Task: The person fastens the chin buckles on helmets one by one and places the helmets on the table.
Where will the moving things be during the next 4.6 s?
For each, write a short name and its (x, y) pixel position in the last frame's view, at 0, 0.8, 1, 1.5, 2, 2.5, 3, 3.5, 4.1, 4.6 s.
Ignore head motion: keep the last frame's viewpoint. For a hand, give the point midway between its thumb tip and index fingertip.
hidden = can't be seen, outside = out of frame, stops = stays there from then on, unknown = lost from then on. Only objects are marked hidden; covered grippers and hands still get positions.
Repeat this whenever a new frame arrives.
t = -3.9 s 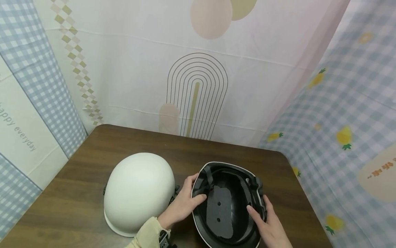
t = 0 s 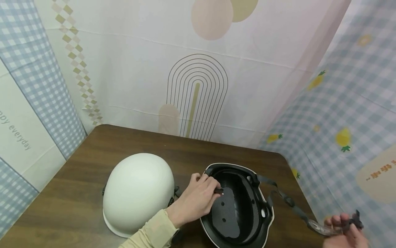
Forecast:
left hand: (221, 192) (227, 185) (227, 184) (227, 183) (228, 181) (230, 186) (227, 184) (227, 187) (230, 190) (231, 196)
right hand: (351, 219) (280, 192) (269, 192) (255, 192) (249, 190) (249, 189) (247, 189) (244, 188) (244, 189) (239, 192)

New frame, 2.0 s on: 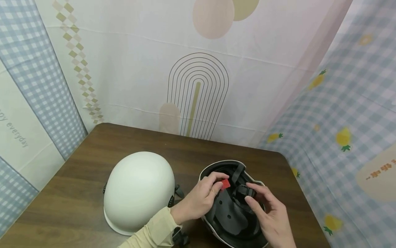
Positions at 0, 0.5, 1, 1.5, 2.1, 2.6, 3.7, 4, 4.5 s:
left hand: (228, 180) (230, 185) (227, 183) (227, 186) (231, 189) (231, 195) (233, 197) stops
right hand: (249, 188) (249, 187) (247, 188) (244, 187) (244, 188) (239, 191) (237, 193) stops

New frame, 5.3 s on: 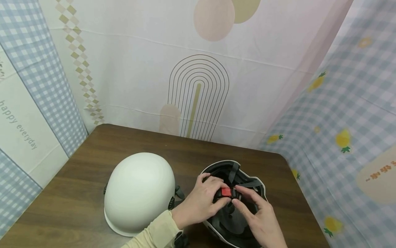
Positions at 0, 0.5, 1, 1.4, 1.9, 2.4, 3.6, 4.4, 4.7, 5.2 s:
left hand: (230, 195) (226, 197) (224, 193) (222, 189) (214, 177) (207, 174) (206, 177) (209, 177) stops
right hand: (235, 192) (231, 198) (227, 202) (216, 216) (211, 218) (210, 220) (217, 207) (225, 199) stops

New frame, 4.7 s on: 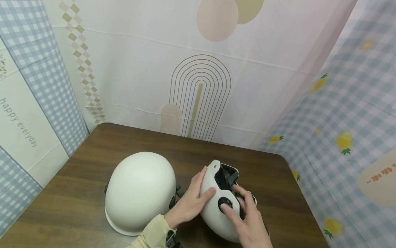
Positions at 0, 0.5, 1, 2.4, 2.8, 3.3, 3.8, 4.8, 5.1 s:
white helmet with black lining and chin strap: (231, 202) (229, 201) (227, 201) (229, 201) (231, 201) (236, 200) (239, 198) (235, 200) (234, 200)
left hand: (211, 176) (211, 175) (209, 174) (215, 172) (217, 172) (223, 172) (223, 172) (219, 171) (217, 170)
right hand: (228, 194) (226, 196) (232, 192) (250, 179) (252, 177) (259, 176) (263, 176) (261, 177) (254, 181)

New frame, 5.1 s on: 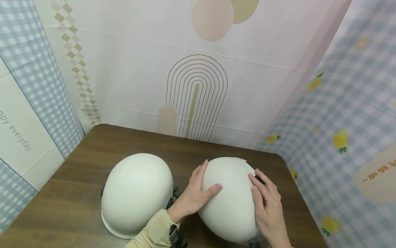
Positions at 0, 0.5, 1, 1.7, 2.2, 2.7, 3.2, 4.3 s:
white helmet with black lining and chin strap: (231, 201) (232, 203) (231, 205) (231, 205) (231, 205) (232, 206) (228, 208) (221, 210)
left hand: (215, 171) (213, 174) (212, 174) (209, 176) (208, 179) (208, 178) stops
right hand: (252, 181) (251, 183) (249, 187) (249, 187) (251, 187) (253, 189) (254, 196) (248, 199)

